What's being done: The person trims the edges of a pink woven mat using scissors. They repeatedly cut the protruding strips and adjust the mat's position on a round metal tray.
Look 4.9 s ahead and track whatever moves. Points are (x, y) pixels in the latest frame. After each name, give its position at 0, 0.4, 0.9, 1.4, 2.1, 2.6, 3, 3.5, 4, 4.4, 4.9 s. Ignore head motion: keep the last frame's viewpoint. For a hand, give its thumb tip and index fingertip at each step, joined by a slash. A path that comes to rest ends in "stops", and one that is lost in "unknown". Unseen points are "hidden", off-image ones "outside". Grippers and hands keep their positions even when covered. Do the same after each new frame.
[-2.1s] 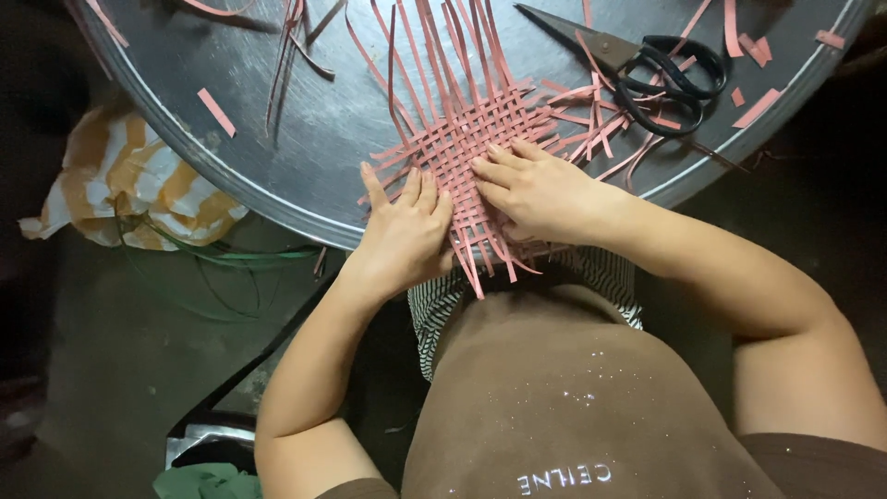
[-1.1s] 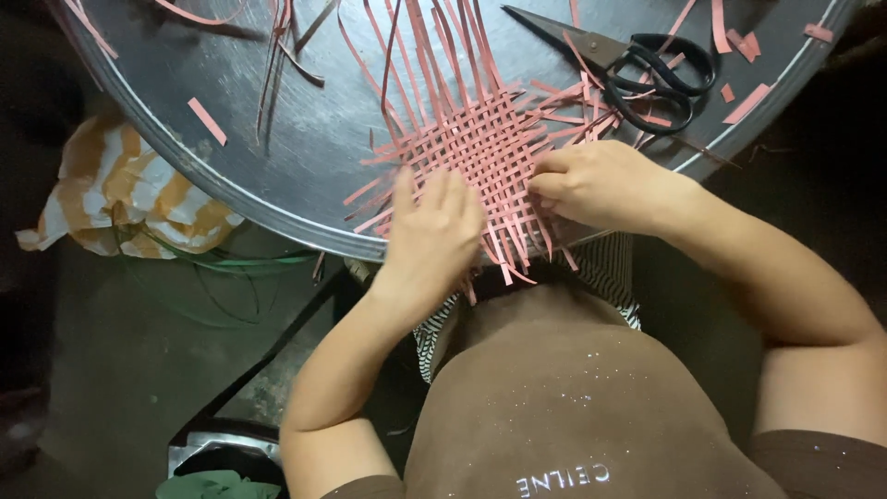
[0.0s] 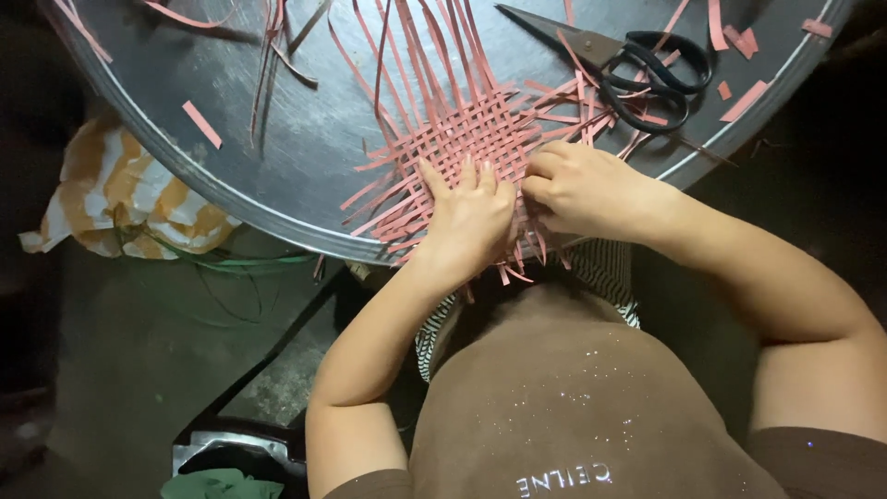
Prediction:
left hand: (504, 202)/(502, 193) (503, 192)/(502, 194) (465, 257)/(460, 225) (445, 283)/(444, 249) (439, 272)/(441, 248) (472, 260)/(457, 239) (467, 256)/(458, 244) (454, 239)/(454, 242) (452, 228)/(451, 237) (449, 231)/(450, 237) (455, 273)/(452, 271)
right hand: (544, 216)/(537, 189) (542, 210)/(535, 189) (536, 204)/(541, 191) (529, 200)/(540, 193) (532, 203)/(540, 192) (496, 230)/(505, 226) (499, 239)/(499, 226) (497, 235)/(494, 224) (495, 228)/(492, 220) (501, 222)/(494, 209) (657, 98)/(661, 73)

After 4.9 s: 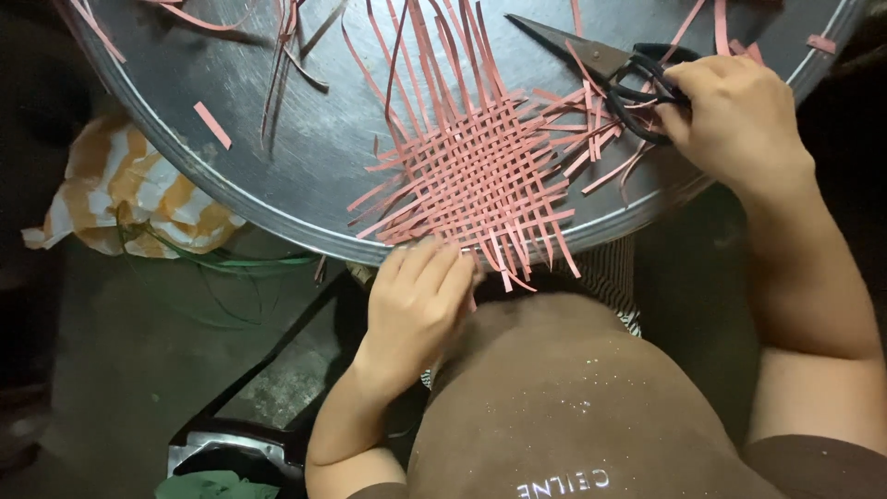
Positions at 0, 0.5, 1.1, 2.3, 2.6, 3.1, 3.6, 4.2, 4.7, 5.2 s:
pink woven mat: (477, 177) (472, 183) (460, 182) (385, 190) (387, 179) (392, 180) (420, 210) (428, 233) stops
black-handled scissors: (619, 65) (620, 65) (684, 66) (579, 232) (579, 256) (577, 252) (572, 249) (572, 253) stops
left hand: (465, 270)/(462, 269) (449, 284)/(456, 274) (426, 248)/(429, 238) (411, 274)/(349, 253) (400, 258)/(380, 246) (405, 247)/(381, 242) (404, 282)/(383, 264) (397, 311)/(380, 291) (404, 315)/(392, 294) (406, 306)/(390, 287)
right hand: (665, 105)/(669, 81) (664, 106)/(674, 75) (699, 127)/(716, 87) (579, 285)/(584, 291) (628, 296)/(587, 306) (646, 275)/(577, 305) (640, 267)/(568, 295) (629, 272)/(567, 301) (627, 278)/(565, 299) (623, 278)/(569, 298)

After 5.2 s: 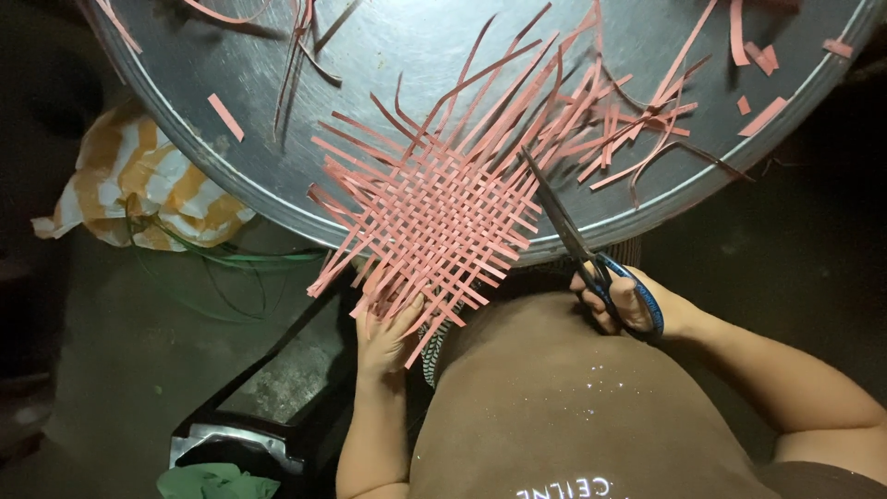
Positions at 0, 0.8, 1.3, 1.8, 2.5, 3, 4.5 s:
pink woven mat: (437, 225) (434, 223) (434, 222) (431, 222) (418, 212) (412, 216) (428, 213)
left hand: (415, 302)/(399, 282) (403, 293)/(388, 277) (397, 296)/(387, 281) (400, 304)/(376, 272) (458, 300)/(448, 260) (446, 272)/(437, 259) (450, 283)/(451, 273)
right hand: (636, 278)/(579, 297) (632, 279)/(581, 296) (627, 277)/(584, 299) (660, 267)/(577, 298) (638, 262)/(572, 299) (619, 278)/(581, 293) (643, 286)/(560, 294)

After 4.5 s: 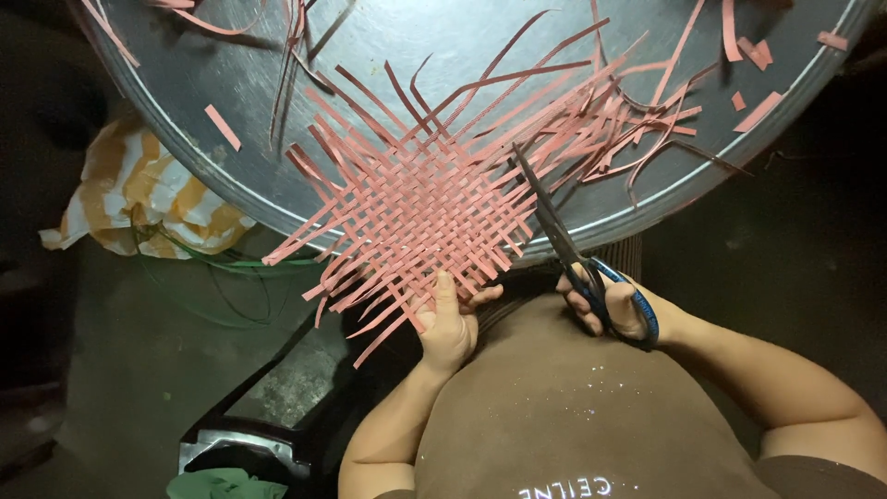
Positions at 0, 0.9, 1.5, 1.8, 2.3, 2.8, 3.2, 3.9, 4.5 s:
black-handled scissors: (571, 255) (573, 254) (572, 251) (569, 240) (566, 235) (568, 238) (563, 234) (574, 244) (573, 241)
left hand: (451, 285)/(452, 276) (451, 282)/(448, 267) (439, 274)/(426, 259) (448, 294)/(449, 286) (455, 286)/(472, 284) (457, 282)/(476, 285) (446, 283)/(455, 278) (448, 298)/(446, 292) (446, 297)/(444, 294)
right hand: (643, 287)/(560, 295) (621, 284)/(575, 307) (641, 280)/(557, 291) (630, 265)/(551, 281) (638, 254)/(560, 277) (624, 257)/(565, 283) (626, 244)/(570, 284) (640, 265)/(564, 289) (625, 263)/(564, 282)

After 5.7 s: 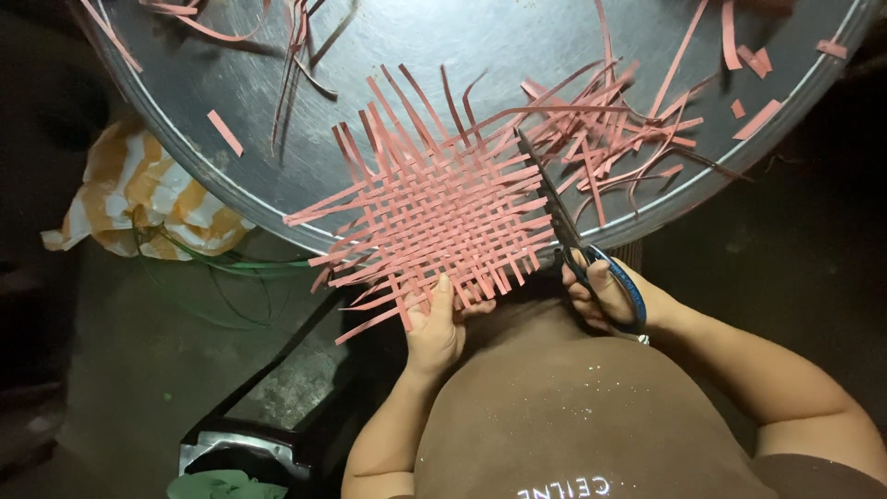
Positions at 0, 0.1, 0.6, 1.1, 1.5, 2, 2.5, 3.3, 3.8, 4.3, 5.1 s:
pink woven mat: (438, 219) (443, 223) (445, 239) (449, 244) (445, 244) (459, 252) (459, 255) (460, 246) (456, 246) (454, 252) (466, 255)
black-handled scissors: (568, 237) (577, 238) (597, 271) (600, 249) (600, 241) (602, 231) (599, 237) (598, 235) stops
left hand: (443, 284)/(440, 271) (448, 288)/(445, 275) (440, 300)/(436, 286) (450, 305)/(444, 294) (443, 303)/(435, 293) (456, 319)/(445, 302) (457, 312)/(451, 297) (458, 322)/(447, 302) (450, 329)/(444, 317) (453, 321)/(442, 299) (458, 315)/(446, 290)
right hand: (604, 256)/(570, 295) (621, 256)/(575, 293) (655, 307)/(590, 313) (649, 290)/(590, 287) (641, 292)/(588, 260) (650, 292)/(594, 257) (657, 276)/(596, 289) (638, 251)/(608, 293) (670, 246)/(596, 278) (665, 254)/(599, 274) (662, 251)/(603, 283)

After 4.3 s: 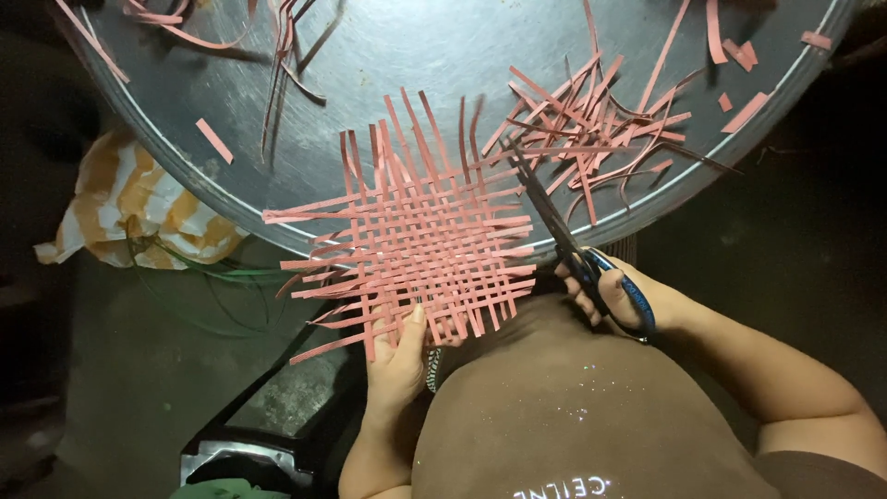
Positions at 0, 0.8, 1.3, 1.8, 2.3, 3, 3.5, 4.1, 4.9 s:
pink woven mat: (421, 252) (432, 255) (426, 260) (431, 208) (430, 198) (430, 202) (425, 207) (425, 207) (432, 193)
black-handled scissors: (567, 245) (562, 242) (570, 246) (605, 123) (597, 106) stops
left hand: (416, 322)/(407, 299) (421, 316)/(412, 290) (410, 316)/(404, 292) (421, 263)/(407, 249) (447, 281)/(455, 279) (439, 325)/(441, 319) (432, 271)/(392, 251) (426, 269)/(398, 249) (486, 162)/(461, 118)
right hand: (623, 271)/(562, 286) (620, 267)/(564, 296) (613, 270)/(580, 304) (612, 174)/(643, 146) (609, 149)/(638, 109) (538, 198)/(532, 169) (483, 246)/(462, 210) (487, 249)/(462, 208) (506, 115)/(496, 122)

